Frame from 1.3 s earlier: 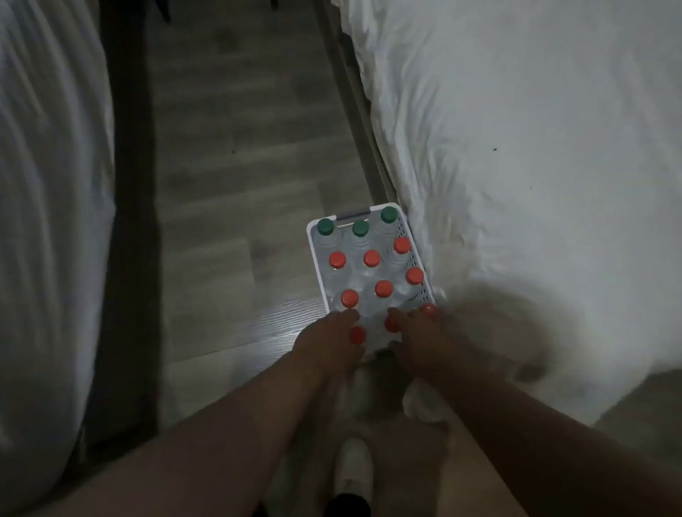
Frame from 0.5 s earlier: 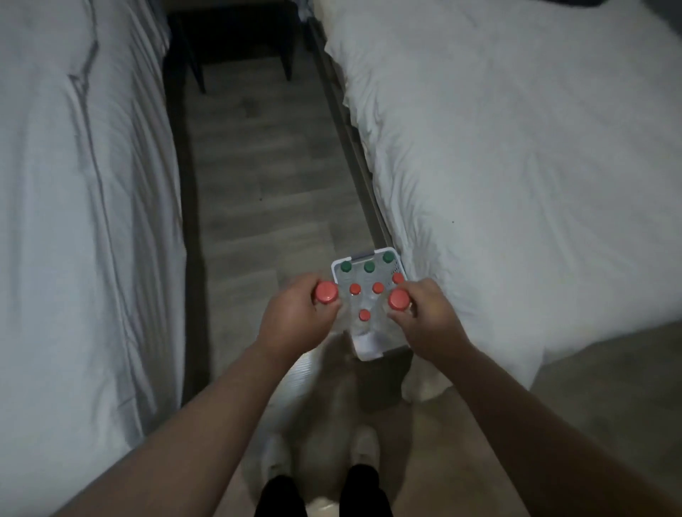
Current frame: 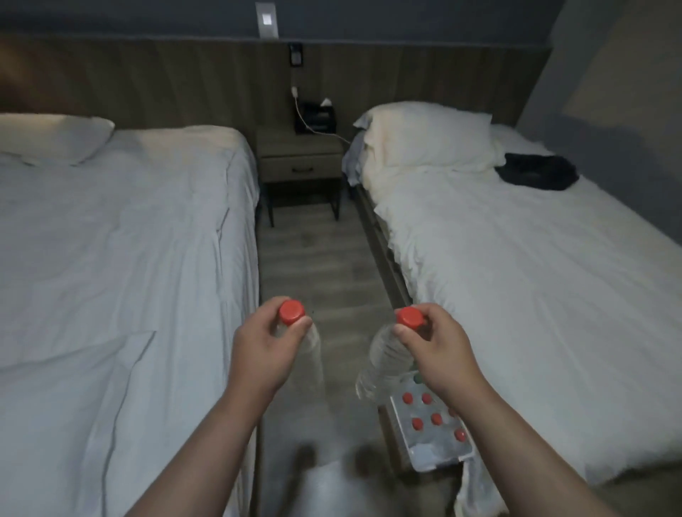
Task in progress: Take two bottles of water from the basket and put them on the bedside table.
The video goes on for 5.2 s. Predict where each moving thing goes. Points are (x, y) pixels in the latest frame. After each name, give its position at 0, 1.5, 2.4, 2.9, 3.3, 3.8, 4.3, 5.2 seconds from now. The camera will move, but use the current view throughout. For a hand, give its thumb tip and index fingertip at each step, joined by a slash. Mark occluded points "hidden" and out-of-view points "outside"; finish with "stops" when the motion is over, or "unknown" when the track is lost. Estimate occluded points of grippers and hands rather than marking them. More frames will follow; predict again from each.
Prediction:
clear water bottle with red cap: (303, 355) (263, 135) (276, 90) (265, 87) (261, 87) (264, 103) (266, 128) (267, 137)
clear water bottle with red cap: (387, 358) (307, 112) (311, 80) (291, 76) (285, 73) (288, 92) (287, 115) (285, 120)
left hand: (307, 322)/(302, 313) (261, 86)/(261, 82) (277, 50)/(275, 47) (263, 50)/(263, 50) (261, 57)/(261, 52) (267, 80)/(264, 74) (268, 106)/(265, 107) (270, 118)/(266, 114)
right hand: (396, 328)/(399, 317) (302, 80)/(300, 72) (305, 55)/(305, 53) (286, 55)/(286, 53) (281, 55)/(282, 51) (284, 78)/(285, 73) (283, 104)/(283, 103) (279, 110)/(284, 110)

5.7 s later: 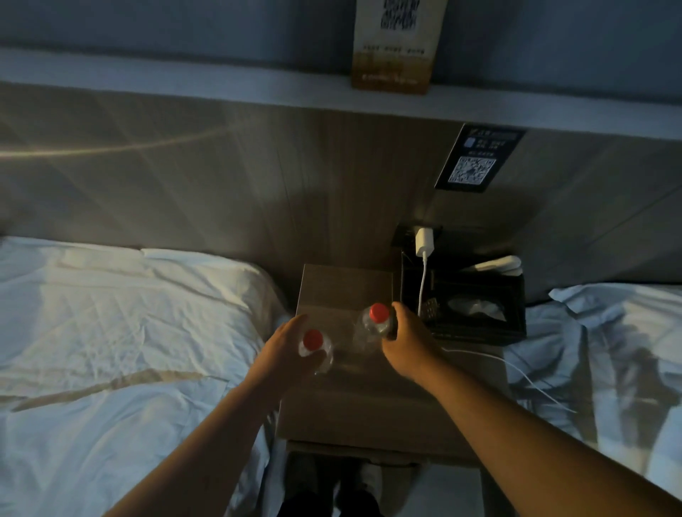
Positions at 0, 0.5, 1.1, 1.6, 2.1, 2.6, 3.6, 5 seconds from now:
left hand: (329, 351)/(321, 325) (332, 418)/(338, 375) outside/(341, 444) outside unknown
right hand: (377, 334)/(387, 306) (443, 394)/(441, 365) outside/(565, 503) outside unknown

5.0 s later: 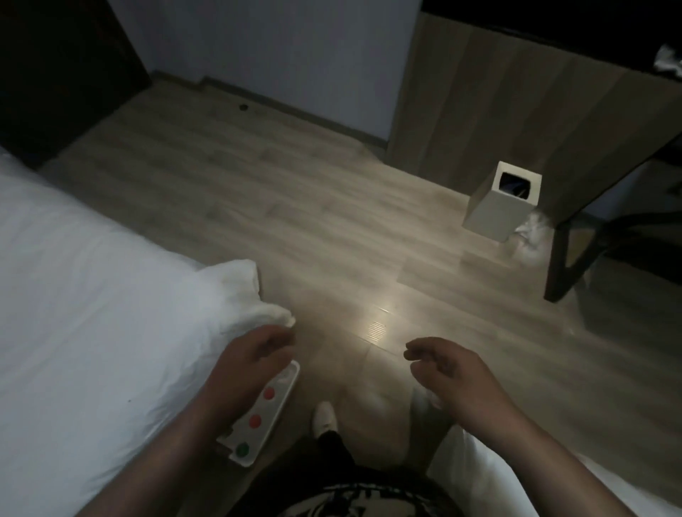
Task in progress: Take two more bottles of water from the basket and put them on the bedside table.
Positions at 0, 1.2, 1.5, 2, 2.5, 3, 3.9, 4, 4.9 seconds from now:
clear water bottle with red cap: (270, 397) (270, 397) (270, 397) (270, 397) (270, 397) (269, 393) (302, 412) (318, 430) outside
clear water bottle with red cap: (250, 359) (250, 359) (250, 359) (250, 359) (250, 359) (248, 360) (258, 365) (263, 372) outside
left hand: (293, 354)/(297, 339) (333, 363)/(315, 363) (279, 391)/(266, 385) (259, 372)/(244, 370) (302, 352)/(301, 359) (269, 378)/(266, 387) (292, 407)/(292, 419) (314, 424)/(311, 445) unknown
right hand: (409, 365)/(405, 349) (339, 244)/(326, 244) (339, 271)/(325, 273) (268, 258)/(260, 264) (248, 328)/(240, 339) (257, 361)/(248, 359) (253, 364)/(244, 368) (256, 369)/(236, 377) outside

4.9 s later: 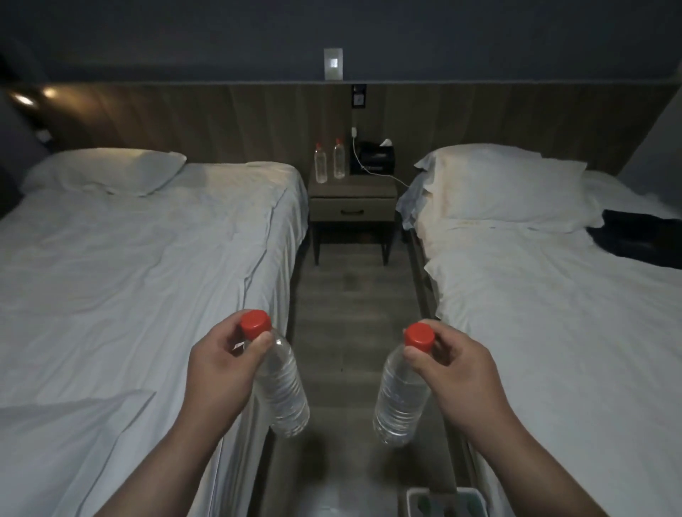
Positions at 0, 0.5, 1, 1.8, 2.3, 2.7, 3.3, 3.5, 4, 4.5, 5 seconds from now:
clear water bottle with red cap: (276, 376) (239, 242) (259, 171) (311, 131) (308, 127) (325, 133) (336, 149) stops
clear water bottle with red cap: (404, 388) (324, 248) (319, 186) (355, 139) (341, 129) (361, 139) (359, 156) (358, 164) stops
left hand: (271, 336)/(269, 318) (235, 216)/(236, 201) (262, 140)/(262, 155) (308, 122)/(310, 110) (310, 119)/(310, 116) (329, 130)/(328, 126) (339, 147)/(336, 145) (340, 152)/(336, 150) (339, 154)/(337, 151) (337, 151)/(336, 148) (334, 133)/(333, 127)
right hand: (403, 350)/(405, 336) (320, 218)/(319, 204) (319, 165)/(317, 157) (351, 122)/(351, 114) (342, 114)/(343, 107) (357, 123)/(360, 119) (358, 144)/(357, 143) (358, 152)/(357, 151) (359, 154)/(357, 152) (354, 147)/(355, 147) (361, 128)/(361, 126)

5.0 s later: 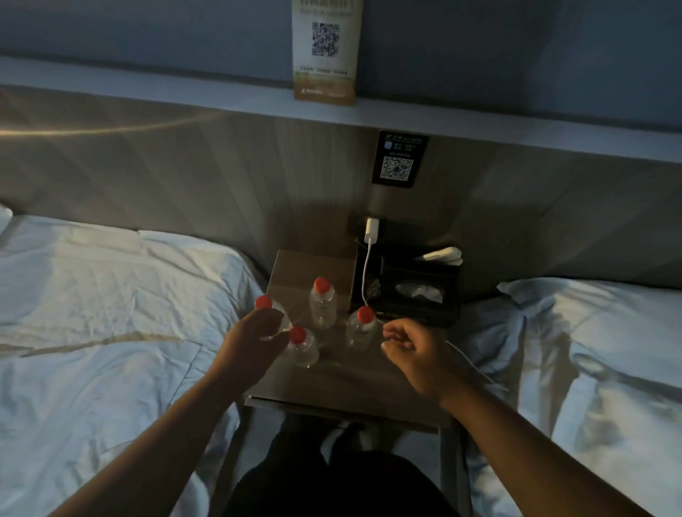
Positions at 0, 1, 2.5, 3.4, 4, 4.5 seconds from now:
left hand: (290, 337)/(288, 323) (264, 511)/(279, 498) unknown
right hand: (382, 345)/(381, 333) outside unknown

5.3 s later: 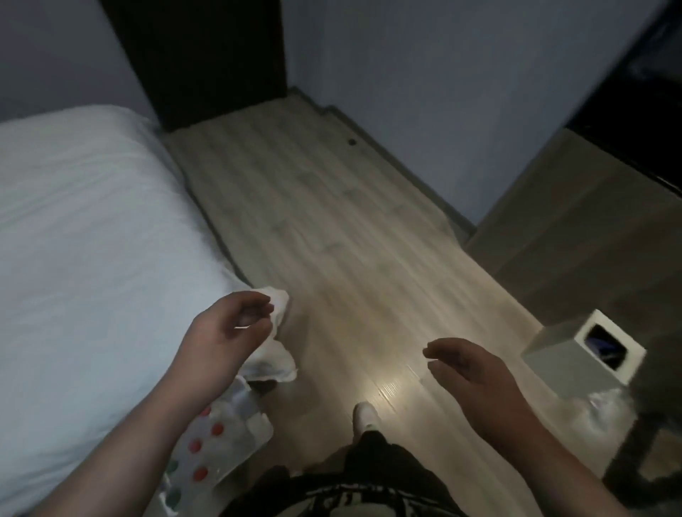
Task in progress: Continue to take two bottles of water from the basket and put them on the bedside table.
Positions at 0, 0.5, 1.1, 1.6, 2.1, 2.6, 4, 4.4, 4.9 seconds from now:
clear water bottle with red cap: (205, 473) (205, 473) (205, 473) (205, 473) (205, 473) (212, 467) outside outside outside
clear water bottle with red cap: (222, 432) (222, 432) (222, 432) (222, 432) (222, 432) (226, 429) outside outside outside
left hand: (270, 324)/(275, 302) (221, 446)/(212, 427) outside outside (207, 479)/(199, 485) (216, 468)/(206, 470) outside unknown
right hand: (431, 364)/(424, 350) (360, 310)/(350, 306) (295, 479)/(280, 496) (247, 430)/(229, 426) (225, 431)/(209, 433) (227, 435)/(221, 431) outside outside unknown

